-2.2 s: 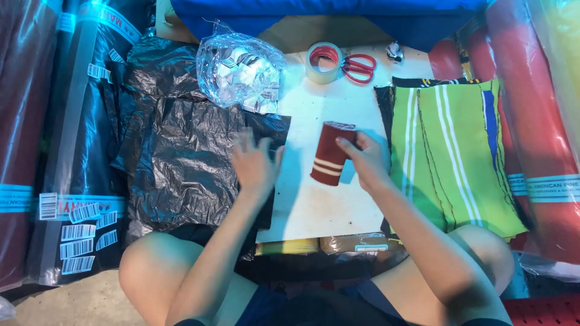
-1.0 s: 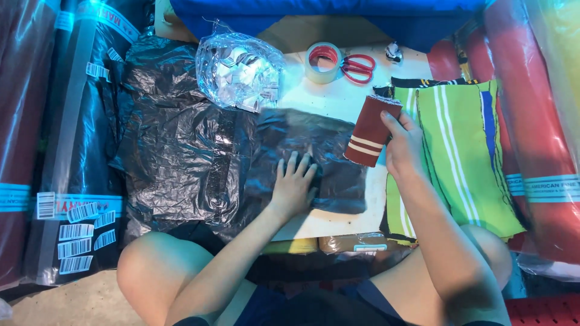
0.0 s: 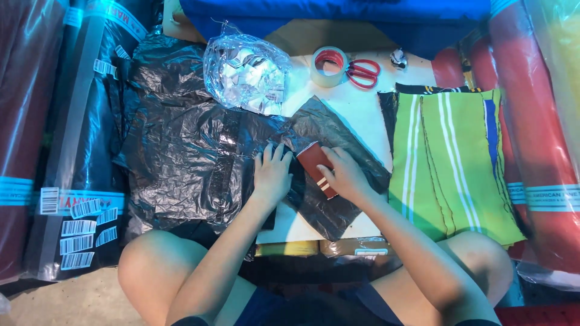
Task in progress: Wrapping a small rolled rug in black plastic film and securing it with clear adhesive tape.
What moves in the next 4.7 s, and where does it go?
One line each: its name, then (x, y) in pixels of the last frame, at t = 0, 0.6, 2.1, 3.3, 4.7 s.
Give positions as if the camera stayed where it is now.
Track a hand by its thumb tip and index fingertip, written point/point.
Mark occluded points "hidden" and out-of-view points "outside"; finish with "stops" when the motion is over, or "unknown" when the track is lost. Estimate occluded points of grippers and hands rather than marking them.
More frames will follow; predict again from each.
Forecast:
small maroon rolled rug with cream stripes: (318, 168) (312, 165) (322, 144) hidden hidden
left hand: (287, 176)/(290, 155) (285, 172)/(288, 156) (307, 166)/(309, 149) (328, 176)/(323, 144) (345, 182)/(328, 140)
right hand: (320, 168)/(322, 149) (303, 189)/(307, 160) (328, 156)/(325, 144) (339, 148)/(340, 146) (348, 152)/(356, 146)

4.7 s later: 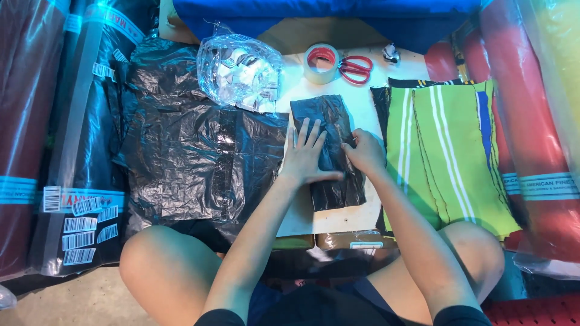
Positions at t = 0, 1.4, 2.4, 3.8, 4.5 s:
left hand: (342, 175)/(325, 134) (315, 142)/(308, 124) (325, 150)/(326, 133) (329, 121)/(321, 107) (330, 152)/(328, 135)
right hand: (345, 145)/(352, 139) (334, 143)/(337, 142) (330, 142)/(328, 140) (321, 162)/(333, 146) (327, 163)/(336, 143)

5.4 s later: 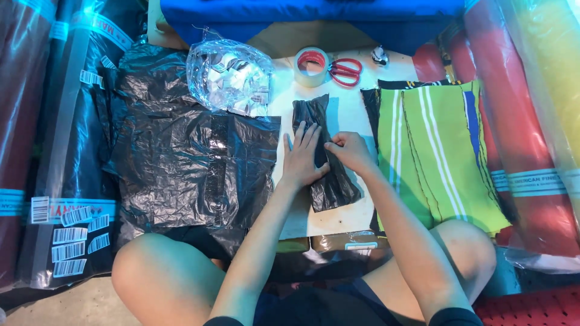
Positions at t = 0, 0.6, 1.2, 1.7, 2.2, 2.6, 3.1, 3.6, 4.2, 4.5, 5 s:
small black plastic sheet: (324, 154) (314, 154) (314, 148) (310, 151) (310, 150) (311, 153) (314, 156) (314, 156) (314, 155) (313, 152) (314, 145)
left hand: (327, 164)/(320, 131) (322, 166)/(309, 120) (311, 122)/(304, 125) (294, 102)/(293, 110) (291, 108)/(283, 97) (310, 131)/(307, 130) (310, 139)/(307, 138) (310, 138)/(307, 138) (310, 137)/(308, 138) (309, 136)/(307, 136) (301, 161)/(296, 135)
right hand: (329, 144)/(331, 145) (322, 150)/(314, 149) (314, 163)/(311, 154) (315, 164)/(312, 153) (313, 165)/(312, 153) (315, 167)/(313, 155) (321, 171)/(316, 173) (327, 189)/(327, 193) (313, 167)/(322, 162) (313, 175)/(318, 157) (332, 152)/(323, 141)

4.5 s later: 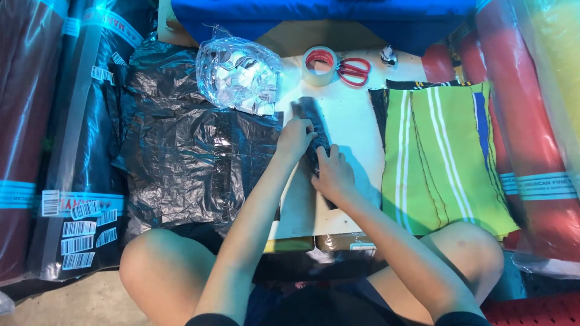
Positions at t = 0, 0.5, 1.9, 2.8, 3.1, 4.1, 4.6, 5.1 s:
small black plastic sheet: (316, 151) (319, 143) (322, 143) (318, 143) (320, 143) (324, 143) (330, 143) (325, 138)
roll of clear tape with red core: (319, 66) (319, 66) (319, 66) (319, 66) (319, 66) (319, 66) (324, 68) (332, 70)
left hand: (313, 135)/(311, 135) (305, 159)/(299, 133) (311, 159)/(292, 131) (311, 160)/(293, 132) (312, 152)/(309, 130) (309, 153)/(308, 146) (314, 176)/(312, 169) (309, 160)/(308, 156)
right hand: (317, 174)/(321, 156) (336, 151)/(327, 140) (325, 164)/(350, 132) (316, 169)/(320, 144) (315, 164)/(317, 143) (327, 148)/(330, 134) (327, 104)/(322, 90) (317, 104)/(323, 91)

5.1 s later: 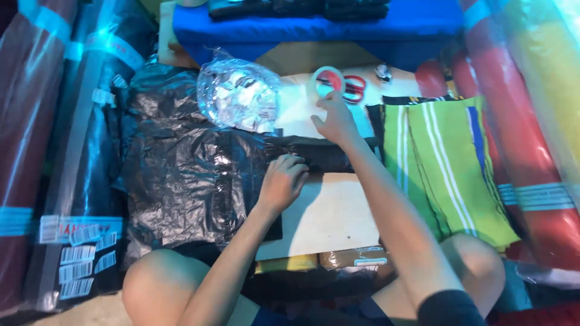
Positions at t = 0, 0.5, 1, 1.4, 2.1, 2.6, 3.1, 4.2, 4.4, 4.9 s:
small black plastic sheet: (322, 155) (310, 126) stops
roll of clear tape with red core: (326, 86) (307, 148) (315, 151) (310, 155) (309, 155) (308, 152) (302, 144) (306, 149) (309, 148) (311, 148)
left hand: (307, 174)/(306, 171) (290, 148)/(296, 133) (324, 176)/(295, 134) (314, 167)/(294, 136) (319, 172)/(294, 130) (306, 154)/(292, 133) (294, 142)/(286, 128) (302, 151)/(298, 140) (297, 151)/(299, 141) (295, 161)/(298, 155)
right hand: (313, 119)/(318, 106) (320, 168)/(325, 175) (332, 162)/(324, 163) (328, 169)/(321, 173) (327, 171)/(318, 173) (326, 161)/(320, 155) (320, 148)/(313, 139) (307, 156)/(310, 127) (316, 149)/(315, 121) (315, 153)/(316, 122)

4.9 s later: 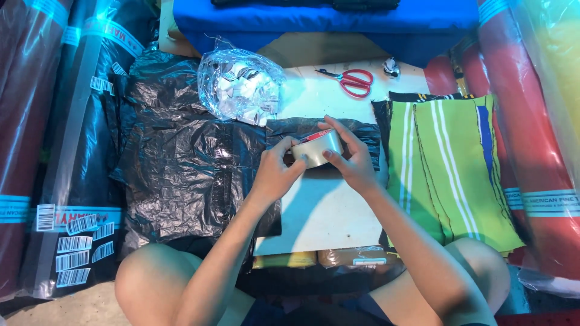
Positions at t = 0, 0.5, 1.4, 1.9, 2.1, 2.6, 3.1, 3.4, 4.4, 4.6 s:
roll of clear tape with red core: (317, 148) (317, 147) (318, 145) (322, 143) (324, 142) (326, 145) (325, 144) (324, 142) (331, 145) (330, 150)
left hand: (300, 160)/(303, 153) (299, 160)/(303, 156) (298, 156)/(304, 150) (310, 151)/(297, 138) (306, 152)/(298, 136) (305, 155)/(306, 138) (303, 155)/(303, 138) (299, 151)/(300, 141) (306, 150)/(302, 128) (311, 155)/(310, 136)
right hand: (321, 152)/(324, 119) (322, 152)/(323, 119) (325, 144)/(325, 115) (325, 143)/(331, 117) (325, 144)/(333, 117) (329, 148)/(338, 120) (324, 150)/(336, 120) (312, 152)/(339, 123) (328, 154)/(350, 125) (326, 157)/(346, 129)

